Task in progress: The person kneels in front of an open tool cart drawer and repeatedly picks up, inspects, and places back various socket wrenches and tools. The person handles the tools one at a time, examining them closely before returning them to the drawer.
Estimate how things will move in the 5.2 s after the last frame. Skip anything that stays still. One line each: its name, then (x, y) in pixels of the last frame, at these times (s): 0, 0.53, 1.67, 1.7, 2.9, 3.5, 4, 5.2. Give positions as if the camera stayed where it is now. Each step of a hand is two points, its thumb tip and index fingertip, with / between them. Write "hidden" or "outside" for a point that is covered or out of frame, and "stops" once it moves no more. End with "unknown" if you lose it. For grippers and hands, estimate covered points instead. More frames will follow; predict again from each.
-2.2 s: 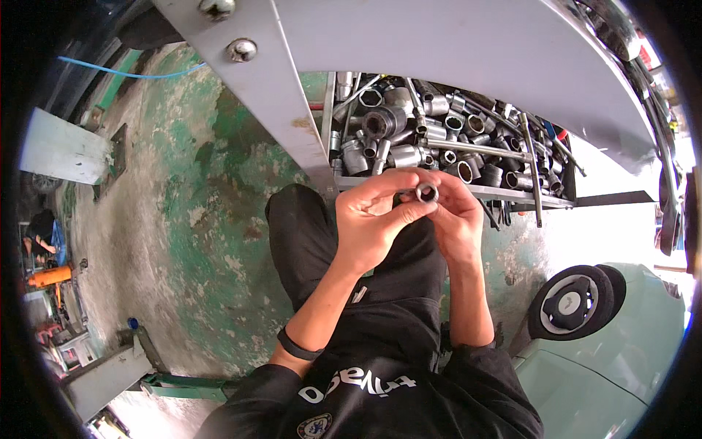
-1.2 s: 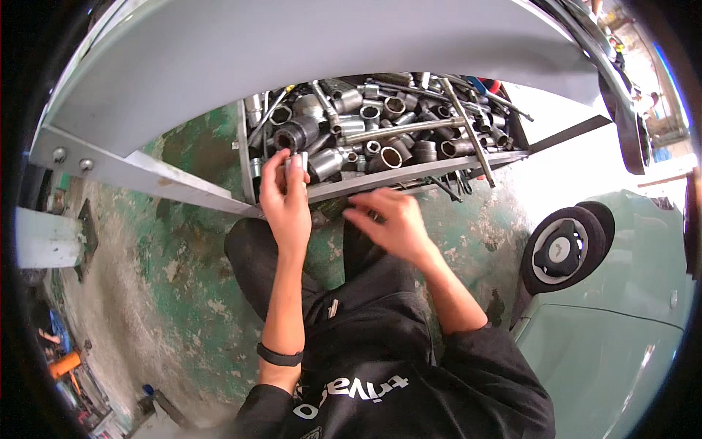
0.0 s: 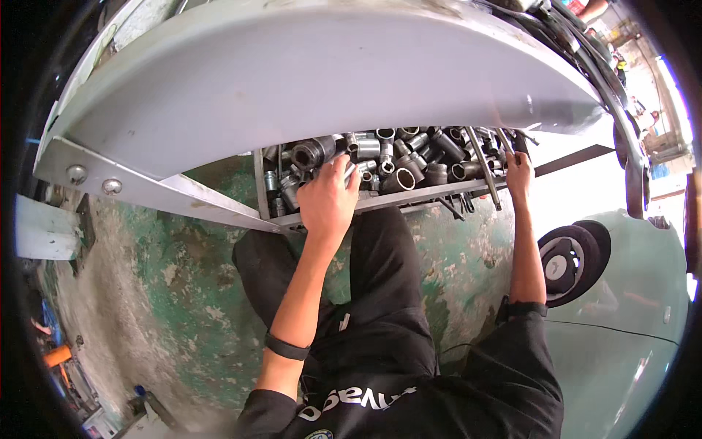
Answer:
left hand: (355, 167)/(344, 158) (356, 171)/(346, 161) (350, 173)/(339, 160) (350, 172)/(340, 160) (336, 184)/(328, 181) (352, 174)/(344, 161) stops
right hand: (508, 151)/(512, 154) (423, 137)/(427, 120) (450, 136)/(449, 117) (446, 135)/(445, 118) (300, 128)/(304, 118) (399, 119)/(393, 108) (404, 110)/(411, 100) (350, 89)/(353, 86)

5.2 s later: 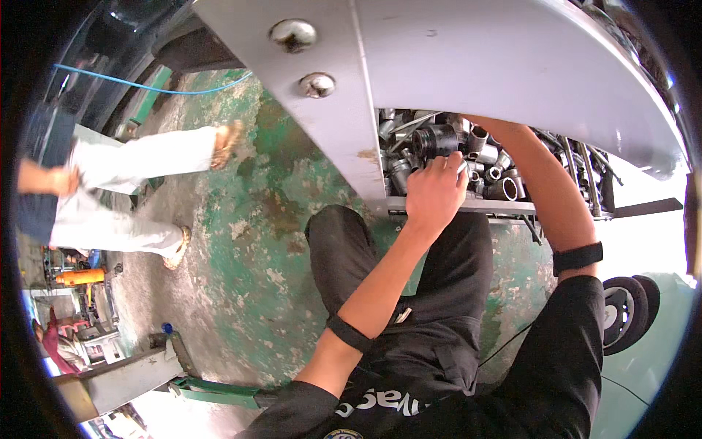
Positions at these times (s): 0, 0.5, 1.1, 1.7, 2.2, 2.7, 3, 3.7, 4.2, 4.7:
slim socket with swivel joint: (462, 168) (464, 168) (467, 168) (473, 181) (463, 192) (464, 170) (465, 171) (463, 170) hidden hidden
left hand: (462, 171)/(454, 158) (463, 173)/(457, 155) (467, 172)/(460, 157) (470, 182)/(471, 169) (464, 192)/(461, 174) (465, 176)/(460, 157) (464, 179)/(461, 157) (459, 176)/(459, 160) (453, 181)/(451, 163) (471, 167)/(466, 152)
right hand: (465, 89)/(467, 86) (499, 92)/(502, 92) (467, 111)/(470, 110) (463, 132)/(463, 124) (459, 145)/(458, 134) (472, 116)/(476, 109) (464, 120)/(469, 113) (502, 95)/(506, 85) (494, 93)/(492, 83) (512, 93)/(513, 83)

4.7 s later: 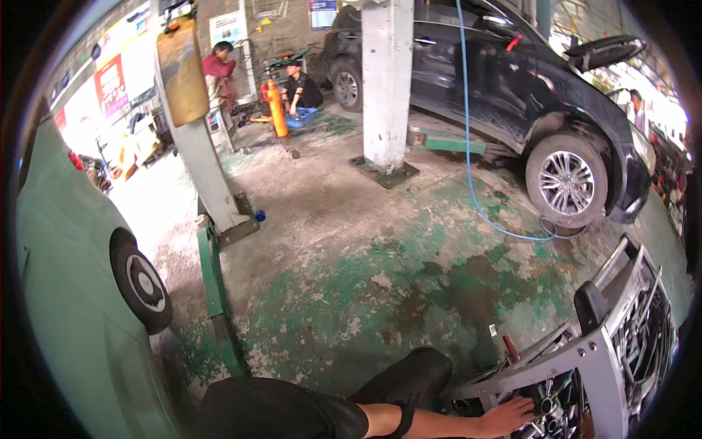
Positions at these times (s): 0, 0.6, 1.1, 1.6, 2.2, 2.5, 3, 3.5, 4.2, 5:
slim socket with swivel joint: hidden hidden (444, 425) (445, 406) (444, 399) (442, 402) (448, 389) (455, 398) (465, 410) (448, 426)
long steel deep socket: hidden outside (463, 438) (472, 421) (471, 417) (472, 418) (475, 405) (477, 407) (487, 429) (485, 433)
left hand: (522, 426)/(531, 417) outside/(474, 430) outside/(468, 427) (454, 415)/(472, 399) (454, 416)/(465, 400) (454, 418)/(457, 408) (462, 401)/(465, 395) (472, 402)/(470, 400) (475, 425)/(490, 411) (483, 413)/(487, 418)
right hand: (581, 416)/(589, 410) outside (490, 428)/(477, 420) (481, 435)/(483, 420) (474, 431)/(500, 415) (476, 431)/(504, 414) (471, 426)/(503, 409) (471, 426)/(487, 412) (470, 430)/(485, 432) (476, 429)/(499, 428)

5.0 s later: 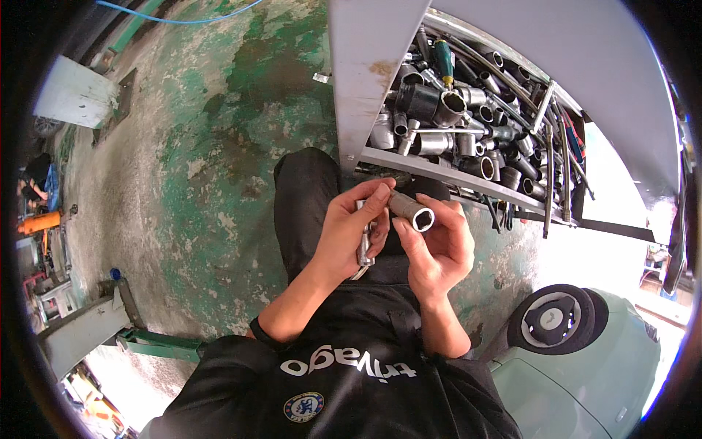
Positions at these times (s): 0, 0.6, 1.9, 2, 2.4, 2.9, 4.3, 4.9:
slim socket with swivel joint: (363, 241) (353, 226) (452, 142) (451, 142) (447, 143) (442, 145) hidden hidden
long steel deep socket: (411, 211) (466, 132) hidden hidden hidden hidden hidden hidden
chrome extension bar: (566, 176) (566, 176) (547, 167) (546, 166) (522, 152) hidden (533, 153) (533, 153)
left hand: (379, 189)/(394, 184) (371, 187)/(372, 171) (462, 144)/(464, 126) (459, 144)/(459, 128) (460, 146)/(459, 132) (455, 142)/(455, 130) (464, 156)/(452, 143) (476, 155)/(482, 144)
right hand: (392, 222)/(420, 196) (463, 166)/(452, 154) (499, 137)/(500, 149) (504, 141)/(504, 149) (536, 143)/(548, 160) (506, 91)/(508, 88) (527, 167)/(537, 152) (469, 114)/(480, 93)

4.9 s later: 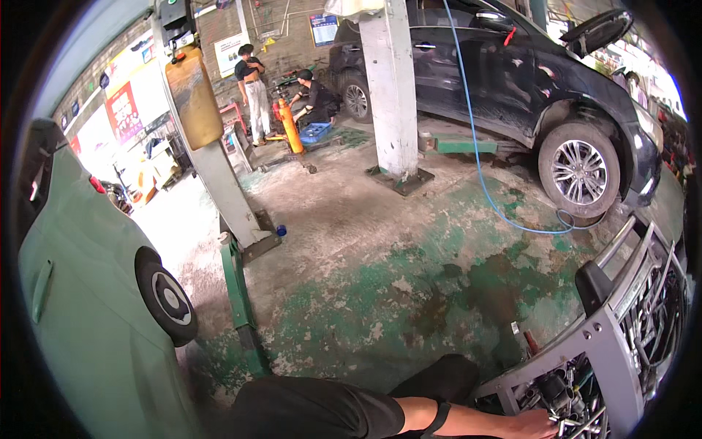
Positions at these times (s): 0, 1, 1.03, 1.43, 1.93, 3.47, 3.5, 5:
slim socket with swivel joint: hidden (498, 436) (498, 437) outside outside (538, 399) stops
stepped chrome deep socket: hidden (526, 437) (526, 438) outside outside hidden hidden hidden
left hand: outside/(554, 436) (522, 433)/(531, 428) (522, 434)/(532, 429) outside/(532, 431) outside (545, 401)/(540, 399) (545, 400)/(540, 398) (547, 397)/(547, 392)
right hand: (566, 412)/(583, 403) outside outside outside outside (612, 418)/(616, 429) (609, 419)/(614, 429) (598, 421)/(596, 437)

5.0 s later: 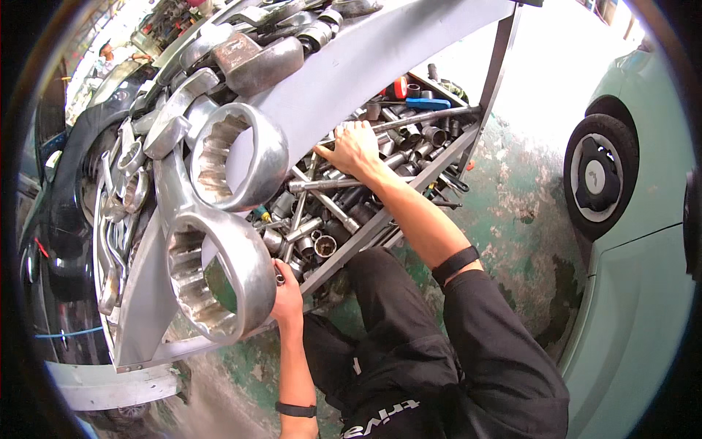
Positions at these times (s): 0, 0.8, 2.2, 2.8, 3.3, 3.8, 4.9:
slim socket with swivel joint: (279, 277) hidden (289, 268) (291, 290) (294, 313) (266, 374) (297, 359)
narrow-tipped deep socket: hidden hidden hidden hidden (313, 272) (270, 340) (278, 334)
left hand: (275, 261)/(271, 262) (278, 263)/(271, 258) (294, 259)/(280, 257) (359, 246)/(349, 238) (295, 289)/(300, 272) (251, 356)/(252, 329) (260, 331)/(280, 309)
right hand: (314, 149)/(343, 132) (321, 159)/(349, 166) (319, 157)/(329, 145) (342, 134)/(344, 125) (319, 279)/(317, 261) (292, 349)/(276, 327) (282, 357)/(265, 340)

